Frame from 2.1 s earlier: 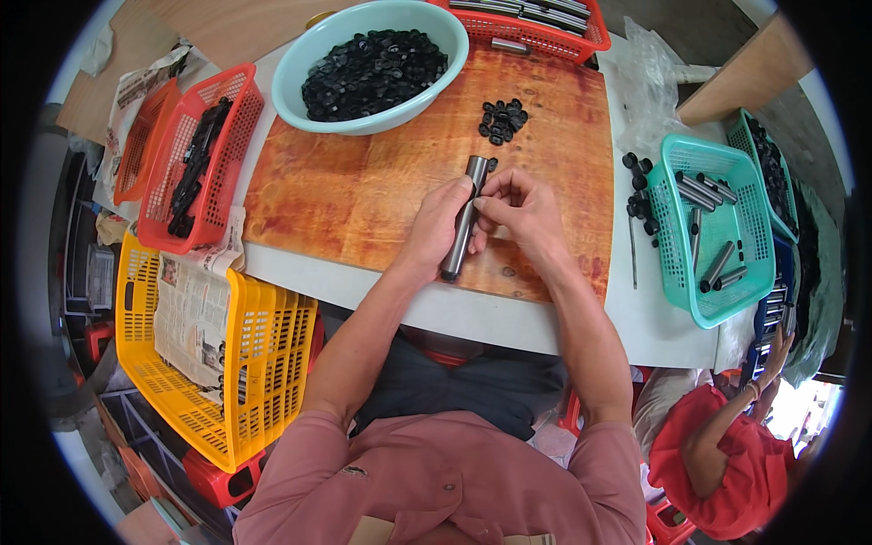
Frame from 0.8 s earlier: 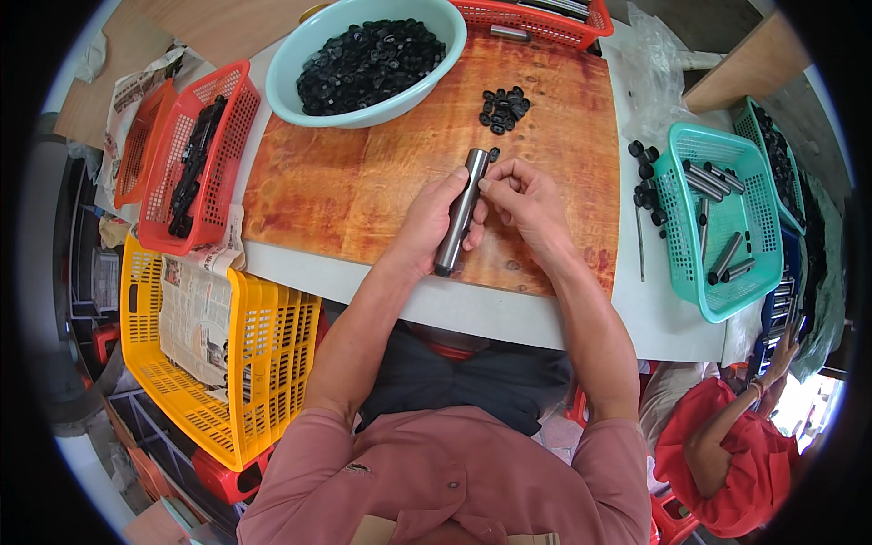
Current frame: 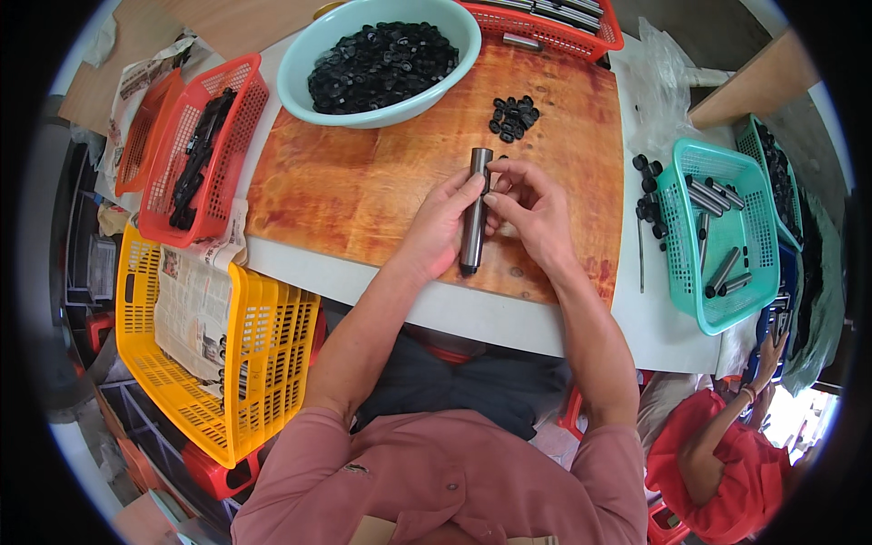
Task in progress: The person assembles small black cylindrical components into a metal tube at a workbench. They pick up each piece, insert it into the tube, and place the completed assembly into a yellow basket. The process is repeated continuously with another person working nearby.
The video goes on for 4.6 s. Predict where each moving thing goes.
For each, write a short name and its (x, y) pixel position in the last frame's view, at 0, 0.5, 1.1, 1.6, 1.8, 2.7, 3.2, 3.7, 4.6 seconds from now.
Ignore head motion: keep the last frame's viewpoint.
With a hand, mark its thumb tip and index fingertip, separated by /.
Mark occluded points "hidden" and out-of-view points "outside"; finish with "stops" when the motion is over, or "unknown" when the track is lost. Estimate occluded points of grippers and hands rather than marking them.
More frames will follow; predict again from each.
left hand: (475, 174)/(492, 175) (479, 181)/(499, 172) (482, 185)/(497, 177) (482, 183)/(489, 167) (484, 184)/(493, 172) (472, 178)/(497, 179) (476, 181)/(496, 166) (472, 181)/(496, 184) (487, 187)/(505, 201)
right hand: (486, 197)/(490, 174) (494, 199)/(496, 178) (495, 203)/(499, 186) (493, 198)/(500, 182) (493, 199)/(501, 186) (483, 206)/(487, 186) (489, 206)/(493, 185) (500, 190)/(508, 167) (515, 167)/(510, 164)

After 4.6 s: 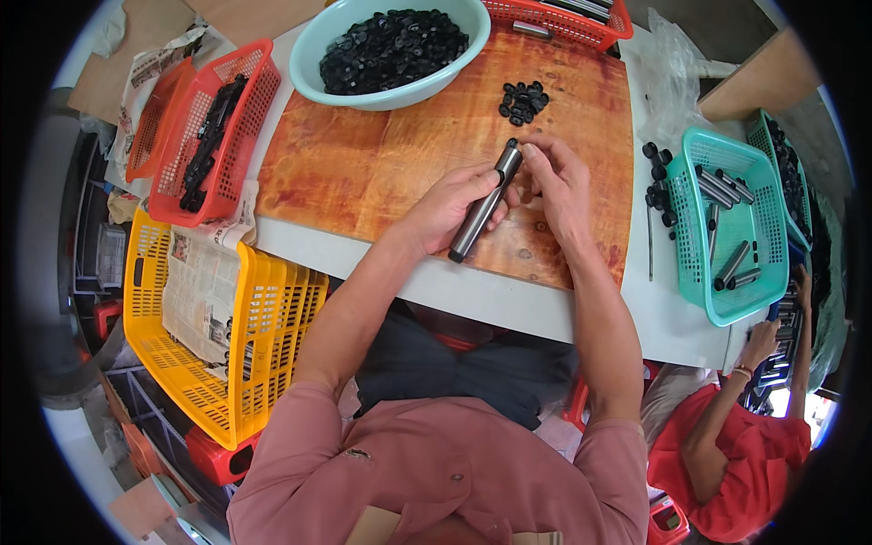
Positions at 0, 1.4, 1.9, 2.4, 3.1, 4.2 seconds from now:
metal tube with black end cap: (485, 204) (501, 178) (509, 183) (472, 180) (485, 173) (498, 188)
left hand: (495, 169)/(513, 183) (508, 187)/(507, 168) (514, 196)/(516, 175) (472, 144)/(494, 151) (500, 180)/(506, 165) (505, 198)/(505, 178)
right hand: (523, 149)/(518, 147) (532, 176)/(528, 165) (530, 130)/(536, 145) (543, 121)/(540, 141) (529, 143)/(522, 150) (534, 187)/(527, 176)

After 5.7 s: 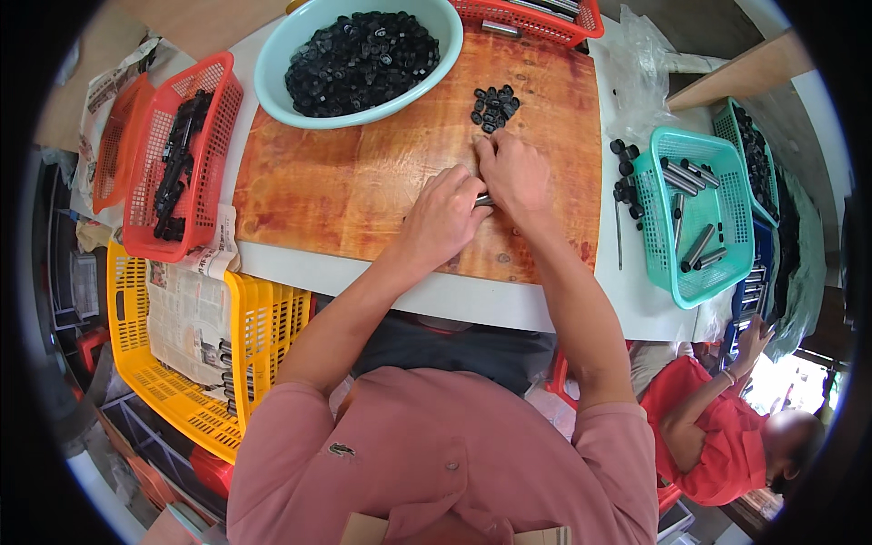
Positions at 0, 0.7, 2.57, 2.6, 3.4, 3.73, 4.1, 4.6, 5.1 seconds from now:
metal tube with black end cap: (481, 200) (477, 211) (450, 223) (454, 224) (455, 229) (450, 239) (444, 238) (451, 232) (448, 232)
small black oval button: hidden hidden (454, 200) (457, 198) (466, 209) (465, 213) (463, 218) (461, 223) (458, 217)
left hand: (486, 211)/(480, 193) (486, 217)/(478, 204) (446, 179)/(467, 195) (445, 179)/(466, 194) (470, 221)/(471, 189) (462, 216)/(474, 202) (463, 214)/(468, 202) (482, 227)/(474, 208) (476, 222)/(468, 208)
right hand: (485, 138)/(493, 152) (486, 145)/(494, 160) (500, 126)/(499, 143) stops

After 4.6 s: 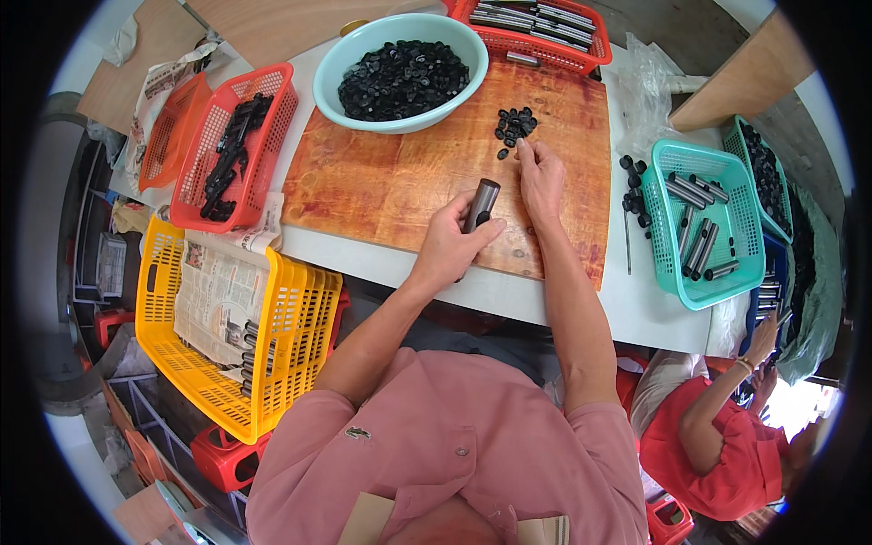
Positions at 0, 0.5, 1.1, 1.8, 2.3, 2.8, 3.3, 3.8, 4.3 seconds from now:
small black oval button: (482, 218) (480, 213) (484, 208) (489, 203) (485, 202) (482, 202) (490, 198) (499, 194) (507, 191)
left hand: (500, 220)/(494, 206) (495, 218)/(489, 207) (493, 218)/(488, 213) (490, 218)/(480, 179) (492, 220)/(482, 181) (478, 209)/(484, 190) (487, 220)/(481, 182) (481, 210)/(475, 179) (480, 209)/(492, 197)
right hand: (520, 142)/(521, 157) (521, 143)/(523, 157) (520, 143)/(522, 157) (488, 204)/(491, 198) (491, 203)/(492, 205) (501, 197)/(499, 197) (489, 205)/(493, 203) (501, 204)/(501, 198) (509, 196)/(511, 183)

